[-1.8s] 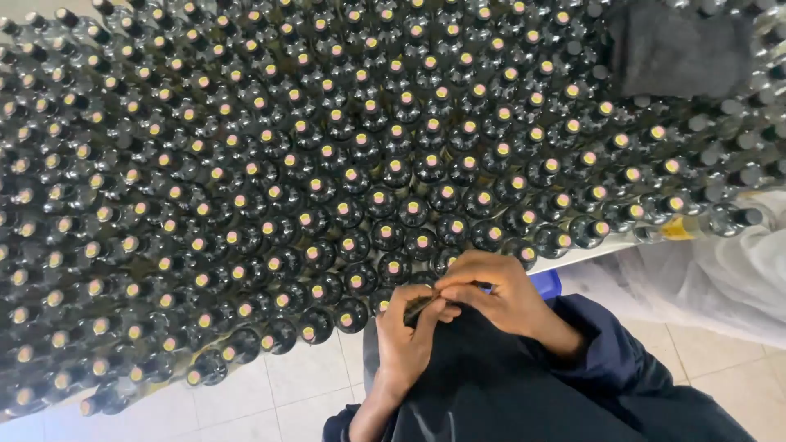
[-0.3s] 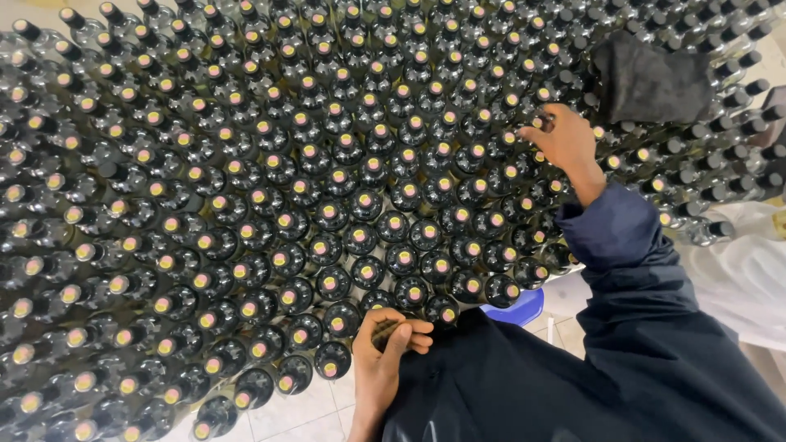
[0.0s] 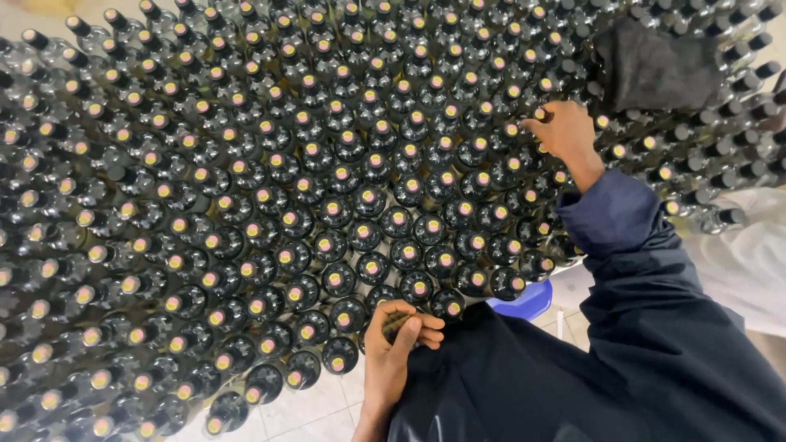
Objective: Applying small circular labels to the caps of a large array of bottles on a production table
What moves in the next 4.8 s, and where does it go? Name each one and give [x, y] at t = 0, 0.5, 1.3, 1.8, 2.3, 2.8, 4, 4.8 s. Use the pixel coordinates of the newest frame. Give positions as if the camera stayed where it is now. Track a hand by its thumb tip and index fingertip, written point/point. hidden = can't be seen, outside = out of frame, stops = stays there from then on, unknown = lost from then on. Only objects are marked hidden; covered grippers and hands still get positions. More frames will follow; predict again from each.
stack of clear printed cap seals: [397, 327] [434, 311] [436, 303] [443, 296] [432, 300] [429, 299] [477, 301] [443, 306]
clear plastic cap seal: hidden hidden [486, 289] [541, 227] [582, 181] [568, 179] hidden hidden
left hand: [415, 317]/[414, 314] [442, 307]/[448, 285] [458, 303]/[450, 292] [465, 294]/[456, 287] [446, 298]/[442, 288] [442, 296]/[439, 287] [482, 291]/[477, 287] [456, 298]/[452, 296]
right hand: [520, 120]/[552, 129] [533, 170]/[537, 147] [483, 283]/[481, 277] [512, 250]/[509, 252] [593, 172]/[615, 198] [550, 174]/[565, 179] [515, 289]/[498, 288] [654, 232]/[647, 249]

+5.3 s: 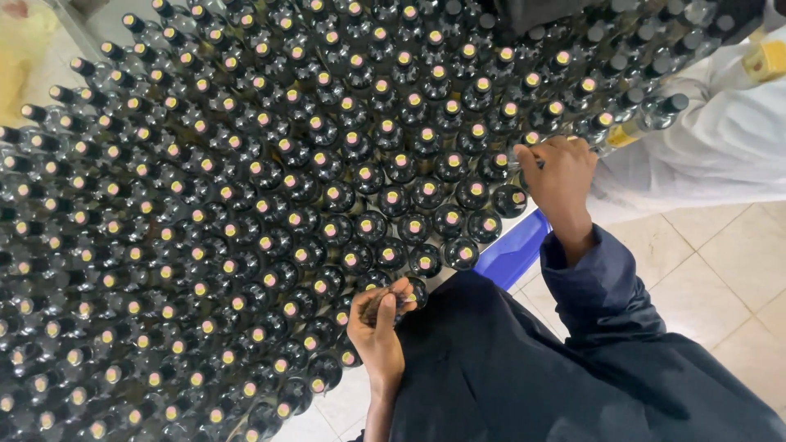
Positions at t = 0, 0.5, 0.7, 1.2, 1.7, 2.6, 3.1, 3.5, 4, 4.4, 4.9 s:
stack of clear printed cap seals: [376, 308] [364, 311] [361, 311] [359, 314] [360, 313] [413, 305] [396, 313] [390, 312] stops
clear plastic cap seal: hidden hidden hidden hidden hidden hidden [577, 179] [561, 165] [560, 164] [552, 168] [549, 170]
left hand: [388, 295]/[389, 292] [376, 296]/[375, 291] [373, 297]/[373, 293] [370, 299]/[371, 295] [372, 299]/[374, 293] [437, 302]/[424, 292] [419, 306]/[413, 303] [410, 301]/[407, 301] stops
right hand: [519, 148]/[530, 160] [517, 144]/[544, 169] [513, 144]/[540, 174] [519, 143]/[536, 160] [493, 163]/[508, 159] [436, 289]/[431, 290] [589, 163]/[587, 187] [571, 151]/[587, 186] [569, 151]/[582, 182] [549, 161]/[563, 168] [532, 180]/[553, 160]

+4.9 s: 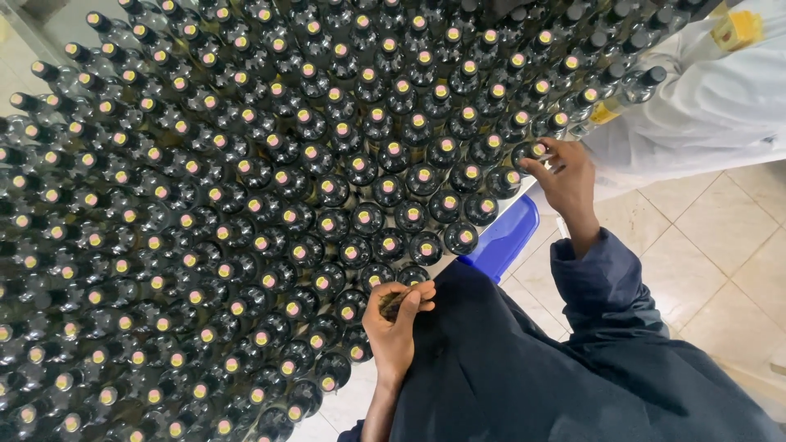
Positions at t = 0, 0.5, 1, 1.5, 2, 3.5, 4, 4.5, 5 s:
stack of clear printed cap seals: [394, 304] [398, 305] [423, 298] [420, 296] [398, 303] [393, 303] [393, 301] [394, 299] [412, 300]
left hand: [413, 292]/[410, 289] [418, 294]/[413, 291] [427, 289]/[426, 273] [444, 290]/[430, 282] [412, 292]/[411, 285] [407, 289]/[407, 287] [408, 288]/[407, 285] [408, 288]/[407, 283] [414, 294]/[416, 271]
right hand: [522, 162]/[540, 141] [524, 159]/[536, 140] [535, 170]/[566, 144] [440, 290]/[437, 276] [414, 287]/[409, 278] [588, 100]/[606, 139] [583, 100]/[603, 140] [539, 125]/[558, 119] [562, 145]/[584, 125]

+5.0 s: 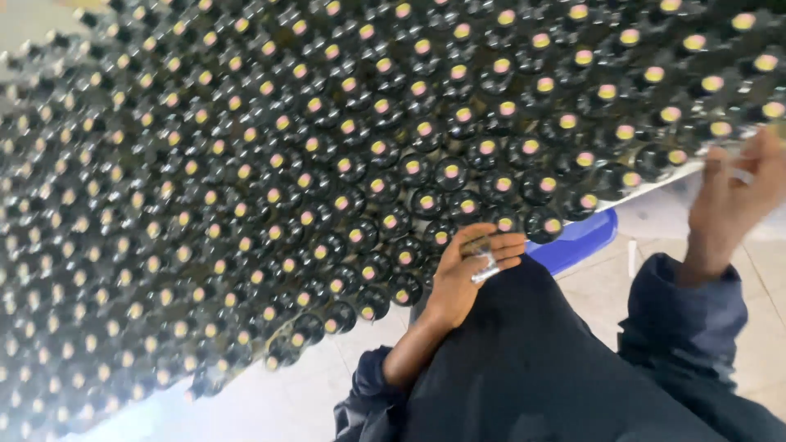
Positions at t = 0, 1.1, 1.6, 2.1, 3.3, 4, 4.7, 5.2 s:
stack of clear printed cap seals: [481, 257] [449, 264] [451, 261] [486, 250] [443, 277] [471, 262] [458, 260] [457, 255]
clear plastic cap seal: hidden [673, 78] [659, 64] [655, 72] [654, 64] hidden hidden hidden
clear plastic cap seal: hidden hidden hidden hidden hidden hidden [691, 107] [675, 105]
left hand: [486, 252]/[495, 230] [462, 259]/[459, 250] [456, 249]/[459, 241] [490, 257]/[491, 225] [449, 274]/[451, 257] [495, 259]/[491, 253] [476, 256]/[472, 245] [474, 250]/[472, 241]
right hand: [714, 146]/[755, 131] [698, 62]/[711, 104] [677, 43]/[711, 78] [630, 82]/[661, 57] [624, 70]/[658, 77] [496, 261]/[498, 245] [706, 92]/[709, 112] [693, 90]/[704, 129]

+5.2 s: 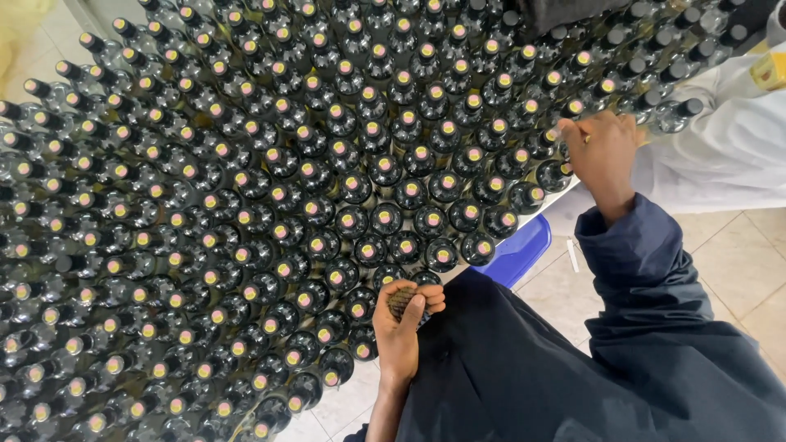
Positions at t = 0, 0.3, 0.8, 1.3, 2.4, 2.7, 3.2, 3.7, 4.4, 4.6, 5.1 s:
stack of clear printed cap seals: [404, 303] [405, 300] [403, 301] [409, 300] [404, 301] [418, 285] [427, 290] [402, 299] [402, 293] stops
clear plastic cap seal: hidden hidden hidden hidden hidden hidden hidden [536, 89] [516, 76] [508, 80] [507, 84]
left hand: [418, 295]/[415, 286] [419, 293]/[417, 286] [418, 295]/[416, 286] [424, 292]/[421, 285] [419, 293]/[415, 285] [427, 281]/[422, 265] [437, 287]/[428, 271] [406, 295]/[403, 273] [403, 287]/[398, 268] [403, 286]/[398, 267] [412, 287]/[399, 262]
right hand: [563, 120]/[581, 149] [548, 131]/[564, 140] [562, 133]/[567, 148] [538, 150]/[556, 131] [541, 153]/[561, 129] [531, 156]/[560, 133] [440, 269]/[441, 263] [547, 88]/[545, 76] [521, 62]/[525, 64] [508, 72]/[513, 77] [490, 95]/[511, 94]

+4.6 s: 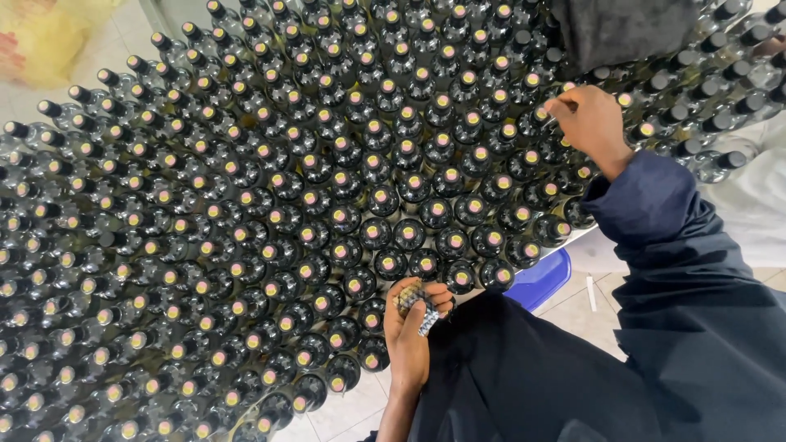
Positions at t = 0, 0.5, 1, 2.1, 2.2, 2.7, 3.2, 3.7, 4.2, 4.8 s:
stack of clear printed cap seals: [418, 306] [420, 302] [432, 287] [400, 324] [395, 322] [399, 316] [404, 315] [406, 321] [424, 309] [441, 298]
left hand: [419, 301]/[416, 281] [428, 303]/[419, 277] [443, 284]/[442, 279] [409, 338]/[399, 299] [403, 335]/[391, 299] [405, 327]/[395, 292] [412, 326]/[404, 291] [413, 329]/[404, 297] [439, 306]/[437, 292] [460, 294]/[459, 287]
right hand: [546, 104]/[551, 109] [526, 124]/[546, 126] [491, 230]/[483, 215] [549, 62]/[576, 83] [544, 64]/[574, 83] [523, 88]/[532, 70] [516, 84]/[530, 85] [518, 95]/[528, 72] [501, 200]/[507, 199] [522, 244]/[512, 249]

